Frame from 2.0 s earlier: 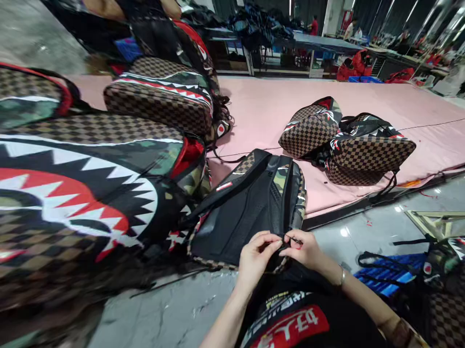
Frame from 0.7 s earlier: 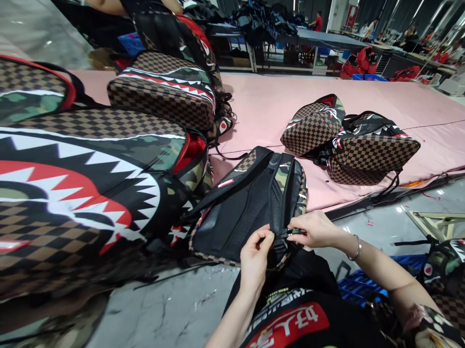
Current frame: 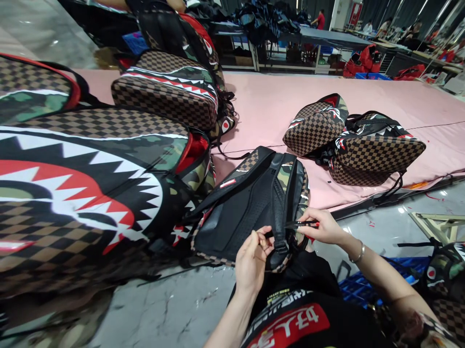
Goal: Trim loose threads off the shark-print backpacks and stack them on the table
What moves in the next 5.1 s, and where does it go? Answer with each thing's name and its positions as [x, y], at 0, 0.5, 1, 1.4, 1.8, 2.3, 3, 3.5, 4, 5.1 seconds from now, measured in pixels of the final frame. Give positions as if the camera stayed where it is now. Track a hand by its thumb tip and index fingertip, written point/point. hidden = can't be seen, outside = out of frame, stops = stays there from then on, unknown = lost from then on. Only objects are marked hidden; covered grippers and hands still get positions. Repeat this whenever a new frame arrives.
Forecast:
thread snips with red trim: [302, 224] [290, 248] [294, 241] [291, 225] [292, 225] [289, 226] [288, 245] [325, 221] [295, 252] [298, 239]
left hand: [258, 232]/[265, 244] [277, 224]/[273, 235] [270, 220]/[271, 226] [271, 222]/[270, 228] [272, 222]/[271, 227] [272, 222]/[271, 228] [278, 224]/[272, 235] [273, 225]/[268, 235] [273, 224]/[268, 232] [279, 225]/[273, 232]
right hand: [298, 229]/[300, 226] [285, 250]/[288, 251] [288, 248]/[290, 231] [293, 228]/[289, 223] [293, 226]/[289, 224] [291, 227]/[288, 226] [285, 244]/[280, 246] [316, 214]/[318, 229] [287, 243]/[288, 244] [289, 237]/[288, 242]

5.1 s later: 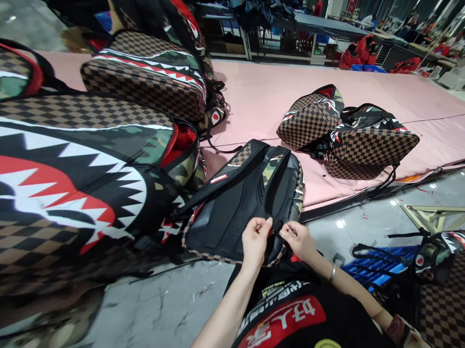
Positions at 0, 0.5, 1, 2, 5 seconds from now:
shark-print checkered backpack: [245, 202] [245, 202] [246, 201] [246, 201] [228, 224]
thread snips with red trim: [292, 233] [293, 226] [297, 222] [297, 238] [302, 254]
left hand: [272, 220]/[267, 227] [282, 230]/[273, 223] [283, 238]/[276, 226] [281, 239]/[275, 226] [200, 254]/[215, 247]
right hand: [282, 231]/[282, 236] [282, 227]/[285, 230] [285, 226]/[287, 231] [292, 243]/[295, 242] [300, 243]/[296, 237]

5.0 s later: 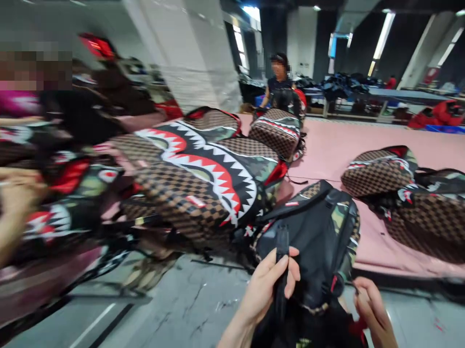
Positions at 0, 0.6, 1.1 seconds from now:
thread snips with red trim: [359, 314] [330, 285] [332, 284]
left hand: [290, 256]/[295, 257] [321, 287]/[319, 296] [323, 286]/[323, 294]
right hand: [359, 297]/[352, 289] [325, 294]/[326, 283] [330, 293]/[331, 288]

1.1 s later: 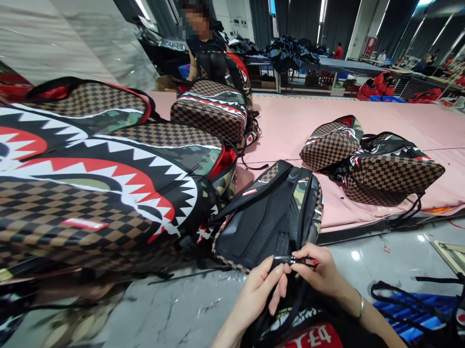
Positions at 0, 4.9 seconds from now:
shark-print checkered backpack: [270, 220] [260, 218]
thread snips with red trim: [295, 260] [320, 251]
right hand: [293, 269]/[294, 264] [326, 245]/[323, 233]

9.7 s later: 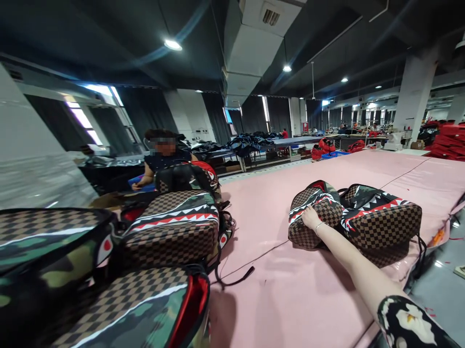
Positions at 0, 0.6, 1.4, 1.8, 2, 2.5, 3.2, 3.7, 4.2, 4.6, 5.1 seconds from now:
shark-print checkered backpack: [314, 216] [309, 339] outside outside outside outside outside outside outside outside outside
thread snips with red trim: hidden outside [332, 267] [362, 283] [384, 291] hidden hidden hidden hidden [362, 273] outside
left hand: [258, 301]/[255, 288] outside outside outside outside outside [315, 274]/[314, 269] [312, 270]/[311, 272] [313, 270]/[313, 270] [335, 283]/[336, 289] outside
right hand: [306, 206]/[302, 210] outside [333, 283]/[332, 281] [356, 286]/[350, 292] [376, 296]/[364, 296] unknown

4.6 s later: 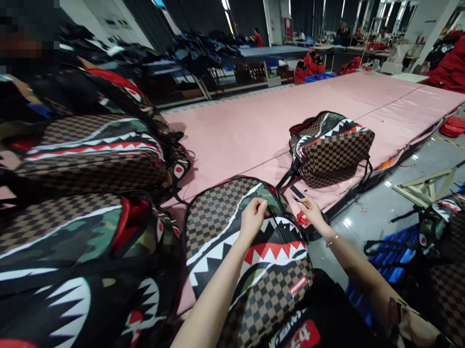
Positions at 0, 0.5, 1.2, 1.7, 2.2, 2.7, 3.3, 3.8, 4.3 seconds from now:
thread snips with red trim: [299, 196] [334, 309] [317, 291] [326, 300] hidden hidden [320, 276] [316, 274] [311, 279]
left hand: [267, 204]/[270, 208] [316, 268]/[315, 269] [309, 272]/[311, 277] [301, 261]/[302, 255] [290, 291]/[286, 296] [287, 293]/[287, 299] [295, 320]/[298, 322] [311, 336]/[321, 330] [311, 334]/[320, 327]
right hand: [298, 205]/[299, 206] [334, 297]/[331, 301] [312, 290]/[313, 296] [326, 285]/[322, 297] unknown

